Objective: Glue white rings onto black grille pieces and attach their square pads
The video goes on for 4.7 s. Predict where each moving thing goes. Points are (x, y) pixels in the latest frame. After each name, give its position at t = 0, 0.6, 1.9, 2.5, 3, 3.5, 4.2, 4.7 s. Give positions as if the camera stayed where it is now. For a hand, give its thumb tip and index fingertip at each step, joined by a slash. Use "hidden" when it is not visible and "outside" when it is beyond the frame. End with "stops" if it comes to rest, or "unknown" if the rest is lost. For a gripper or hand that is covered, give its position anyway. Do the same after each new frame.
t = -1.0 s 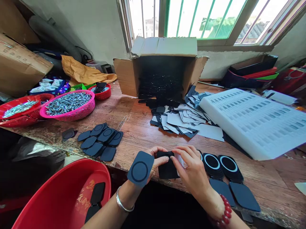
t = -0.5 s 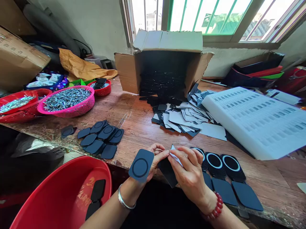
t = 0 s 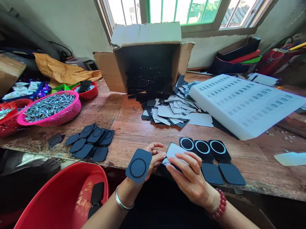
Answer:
black square adhesive pad with embossed circle: (139, 166) outside (156, 180) (135, 172) (146, 175) (123, 164) (133, 171) (135, 171)
black square adhesive pad with embossed circle: (165, 170) hidden (243, 162) (164, 152) (169, 145) (168, 151) (173, 161) (174, 162)
white backing sheet with black border: (174, 156) outside hidden hidden hidden hidden hidden hidden
black hinged grille piece with white ring: (189, 152) (189, 152) (177, 154) (152, 147) (154, 151) (150, 159) (162, 169) (164, 170)
left hand: (169, 154)/(162, 146) (243, 199)/(237, 189) (176, 167)/(179, 150) (165, 157)/(163, 153) (157, 158)/(149, 134) (150, 155)/(152, 150) (165, 163)/(166, 158) (168, 164)/(170, 161)
right hand: (177, 173)/(165, 171) (283, 222)/outside (280, 184)/(263, 170) (176, 153)/(173, 145) (172, 145)/(175, 150) (171, 149)/(175, 155) (177, 157)/(181, 162) (178, 158)/(184, 164)

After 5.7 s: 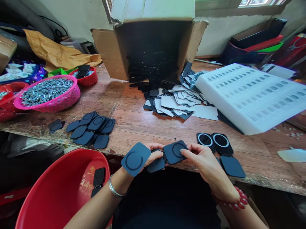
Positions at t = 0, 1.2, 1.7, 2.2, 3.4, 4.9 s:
black square adhesive pad with embossed circle: (136, 159) (139, 168) (141, 167) (145, 171) (141, 168) (113, 154)
black square adhesive pad with embossed circle: (175, 152) (172, 146) (171, 140) (175, 141) (177, 143) hidden
black hinged grille piece with white ring: (164, 159) (164, 153) (164, 149) (169, 151) (169, 154) hidden
left hand: (167, 153)/(170, 150) (167, 147)/(171, 144) (167, 143)/(170, 139) (171, 145)/(172, 142) (170, 147)/(173, 142) (139, 133)/(139, 132)
right hand: (179, 149)/(187, 156) (183, 152)/(180, 146) (184, 149)/(182, 134) (191, 142)/(186, 131) (189, 138)/(198, 133) (183, 163)/(182, 166)

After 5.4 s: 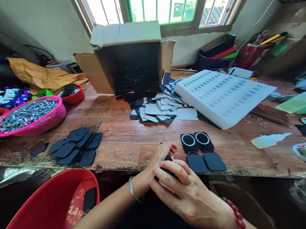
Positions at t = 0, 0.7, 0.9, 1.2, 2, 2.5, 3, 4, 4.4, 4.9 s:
black square adhesive pad with embossed circle: (167, 165) (231, 173) (212, 148) (195, 145) (163, 150) (159, 156) (161, 158) (161, 157) (162, 157) (161, 155)
black hinged grille piece with white ring: (192, 153) (193, 152) (192, 155) (172, 149) (150, 160) (152, 166) (152, 167) (154, 167) stops
left hand: (174, 156)/(178, 151) (192, 155)/(196, 150) (203, 178)/(204, 159) (170, 164)/(174, 158) (148, 158)/(150, 157) (150, 162)/(157, 161) (150, 163)/(158, 161) (153, 162)/(158, 161) (154, 162)/(159, 161) (155, 160)/(161, 158)
right hand: (164, 195)/(149, 184) (226, 182)/(230, 178) (224, 152)/(237, 151) (203, 147)/(205, 146) (168, 146)/(171, 148) (164, 150)/(168, 155) (165, 150)/(166, 153) (165, 151)/(171, 157) stops

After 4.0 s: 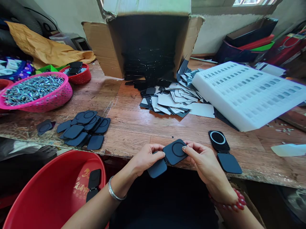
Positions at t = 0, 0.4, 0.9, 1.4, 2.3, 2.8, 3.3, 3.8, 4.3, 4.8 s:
black square adhesive pad with embossed circle: (175, 152) (176, 151) (176, 150) (177, 150) (184, 156) (119, 117) hidden hidden hidden hidden
black hinged grille piece with white ring: (165, 160) (166, 160) (166, 159) (168, 160) (174, 167) (113, 128) hidden hidden hidden hidden
white backing sheet with black border: hidden hidden hidden hidden hidden hidden hidden hidden (165, 100) (162, 132)
left hand: (166, 155)/(171, 155) (167, 155)/(172, 155) (169, 154)/(174, 152) (171, 153)/(176, 152) (180, 158)/(181, 161) (112, 121)/(114, 124) (76, 116)/(73, 115) (148, 135)/(151, 131) (148, 134)/(151, 131) (159, 133)/(158, 131)

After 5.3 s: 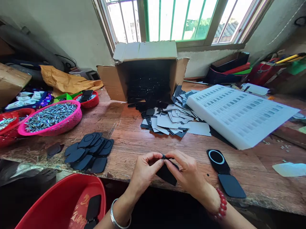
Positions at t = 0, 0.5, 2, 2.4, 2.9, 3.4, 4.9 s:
black hinged grille piece with white ring: (224, 174) (224, 174) (224, 174) (224, 174) (230, 174) (219, 171) (157, 160)
white backing sheet with black border: (167, 169) (167, 159) (166, 158) (164, 150) outside hidden hidden
black square adhesive pad with embossed circle: (165, 161) (179, 147) (133, 179) (140, 170) (212, 227) (198, 211) (147, 187)
black square adhesive pad with embossed circle: (167, 176) (165, 170) (162, 170) (240, 163) outside outside (175, 155)
left hand: (167, 161)/(164, 159) (163, 161)/(160, 158) (160, 156)/(152, 148) (161, 147)/(151, 140) (258, 214)/(259, 205) (228, 196)/(231, 178) (157, 166)/(151, 143)
right hand: (167, 160)/(164, 159) (184, 140)/(184, 144) (167, 166)/(162, 169) (259, 176)/(266, 179) outside outside (178, 154)/(182, 159)

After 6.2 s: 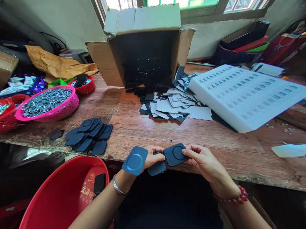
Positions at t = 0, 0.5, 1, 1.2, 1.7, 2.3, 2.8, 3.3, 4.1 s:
black square adhesive pad with embossed circle: (135, 160) (134, 161) (134, 161) (134, 161) (135, 161) (136, 161) (137, 163) (138, 169) (137, 173)
right hand: (182, 149)/(188, 155) (181, 149)/(189, 155) (179, 149)/(190, 154) (179, 150)/(190, 154) (179, 150)/(190, 155) (180, 150)/(191, 156) (181, 150)/(189, 156) (181, 148)/(183, 155) (176, 146)/(188, 139)

